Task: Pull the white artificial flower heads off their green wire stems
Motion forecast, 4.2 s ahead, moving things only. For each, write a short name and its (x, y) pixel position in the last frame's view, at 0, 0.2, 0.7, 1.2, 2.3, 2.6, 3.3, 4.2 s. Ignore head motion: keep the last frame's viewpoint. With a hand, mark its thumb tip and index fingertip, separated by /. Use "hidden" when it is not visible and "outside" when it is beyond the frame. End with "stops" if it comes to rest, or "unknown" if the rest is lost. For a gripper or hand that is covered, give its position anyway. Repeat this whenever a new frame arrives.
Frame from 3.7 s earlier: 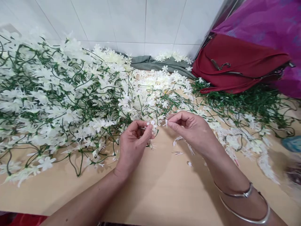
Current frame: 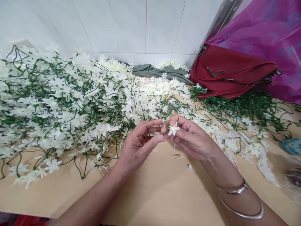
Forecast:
white artificial flower head: (174, 129) (172, 129) (171, 128) (165, 135) (165, 137) (164, 136) (160, 134) (161, 134)
green wire stem with white flower: (158, 130) (156, 130) (160, 131) (154, 133) (157, 138) (147, 141) stops
left hand: (164, 137)/(164, 122) (163, 137)/(164, 126) (157, 134)/(158, 135) (156, 134)/(160, 133) (157, 136)/(161, 138) (158, 138)/(158, 138) (157, 135)/(156, 137) (156, 136)/(157, 135)
right hand: (172, 129)/(173, 128) (171, 128)/(170, 127) (171, 128)/(170, 126) (164, 135)/(163, 134) (164, 134)/(165, 135) (162, 133)/(163, 134) (158, 131)/(160, 131) (158, 133)/(161, 134)

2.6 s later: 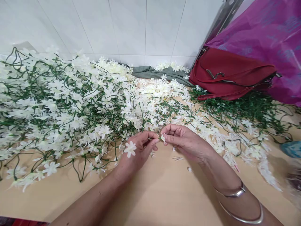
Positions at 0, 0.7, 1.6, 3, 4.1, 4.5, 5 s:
white artificial flower head: (164, 138) (160, 136) (160, 136) (161, 132) (162, 134) (164, 128) hidden
left hand: (157, 140)/(157, 141) (156, 137)/(155, 139) (155, 138)/(157, 137) (156, 134)/(154, 133) (159, 135)/(155, 134) (162, 137)/(160, 133) (115, 85)/(115, 76)
right hand: (161, 136)/(163, 137) (157, 133)/(160, 134) (158, 135)/(161, 136) (160, 134)/(161, 131) (161, 136)/(163, 134) (196, 114)/(198, 118) (196, 121)/(195, 124)

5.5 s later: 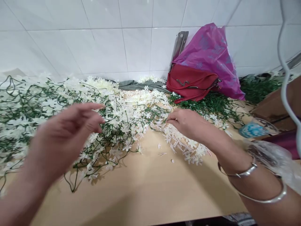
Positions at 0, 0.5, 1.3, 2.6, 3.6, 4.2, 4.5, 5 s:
forked green wire stem: hidden (153, 142) (149, 141) (149, 141) (142, 148) (148, 159) stops
left hand: (101, 119)/(99, 107) (151, 139)/(154, 135) (149, 135)/(151, 137) (147, 134)/(147, 138) (145, 135)/(145, 137) (146, 138)/(148, 139) (148, 138)/(148, 139) (147, 133)/(148, 135)
right hand: (169, 122)/(170, 128) (166, 129)/(164, 129) (157, 132)/(157, 133) (162, 129)/(161, 129) (162, 128)/(162, 129) (171, 134)/(169, 135) (173, 134)/(171, 138) (169, 128)/(166, 124)

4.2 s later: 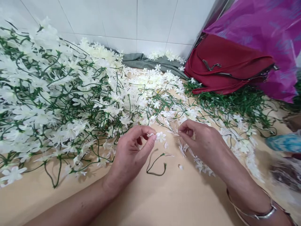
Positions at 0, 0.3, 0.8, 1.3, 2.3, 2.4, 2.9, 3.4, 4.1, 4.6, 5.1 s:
forked green wire stem: (153, 169) (153, 169) (153, 169) (153, 169) (153, 169) (153, 169) (153, 169) (156, 169) (162, 171) (154, 155) (155, 162)
white artificial flower head: (160, 137) (161, 136) (159, 134) (160, 133) (162, 138) (163, 137) (168, 135) (176, 127) (172, 134) (172, 135) (171, 136)
left hand: (153, 137)/(154, 138) (155, 137)/(154, 138) (155, 131)/(155, 132) (159, 133)/(159, 135) (161, 137)/(166, 140) (162, 138)/(167, 140) (161, 142)/(169, 137) (155, 147)/(156, 150) (166, 151)/(168, 152) (153, 140)/(158, 142) (161, 142)/(161, 144)
right hand: (183, 133)/(181, 135) (185, 133)/(182, 138) (184, 126)/(181, 120) (166, 137)/(164, 128) (167, 138)/(168, 143) (166, 138)/(172, 140) (170, 134)/(170, 136) (177, 127)/(180, 129) (171, 134)/(171, 132) (172, 134)/(173, 133) (172, 135)/(174, 136)

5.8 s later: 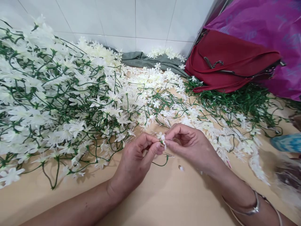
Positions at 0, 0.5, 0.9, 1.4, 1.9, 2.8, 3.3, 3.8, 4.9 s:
forked green wire stem: (159, 163) (157, 163) (157, 164) (156, 164) (157, 164) (145, 175) stops
white artificial flower head: (162, 139) (160, 140) (160, 140) (160, 141) (160, 143) (164, 160) stops
left hand: (160, 145)/(158, 149) (157, 144)/(157, 148) (158, 143)/(158, 148) (157, 144)/(159, 149) (157, 143)/(158, 149) (158, 142)/(163, 138) (161, 141)/(159, 140) (157, 137)/(158, 141) (161, 139)/(156, 145)
right hand: (163, 140)/(168, 141) (161, 142)/(164, 144) (160, 140)/(164, 141) (160, 142)/(167, 142) (159, 143)/(166, 141) (163, 138)/(165, 137) (161, 138)/(160, 138) (162, 137)/(164, 140) (159, 142)/(161, 137)

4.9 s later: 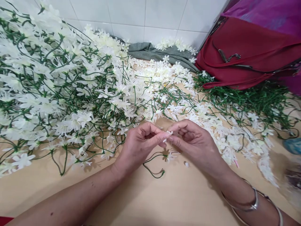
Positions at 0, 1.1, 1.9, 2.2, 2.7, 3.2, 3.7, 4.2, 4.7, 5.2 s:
forked green wire stem: (151, 168) (151, 168) (151, 168) (151, 168) (151, 168) (151, 168) (151, 168) (151, 168) (172, 158) (164, 153)
white artificial flower head: (170, 155) (170, 155) (170, 155) (170, 155) (170, 155) (170, 155) (170, 155) (170, 155) (183, 171) (188, 145)
white artificial flower head: (169, 134) (168, 135) (161, 127) (164, 129) (167, 131) (169, 129) (170, 129) (178, 122) (183, 120) (175, 135)
left hand: (169, 134)/(163, 140) (168, 134)/(167, 140) (161, 125)/(156, 129) (162, 125)/(159, 129) (164, 129)/(163, 132) (169, 135)/(169, 137) (166, 133)/(166, 134) (171, 140)/(172, 139) (169, 170)/(164, 173) (167, 135)/(168, 137)
right hand: (167, 137)/(169, 132) (170, 134)/(169, 134) (180, 134)/(177, 133) (182, 129)/(181, 132) (172, 135)/(173, 137) (170, 133)/(168, 121) (172, 130)/(173, 131) (180, 121)/(182, 124) (184, 118)/(184, 118) (176, 132)/(179, 132)

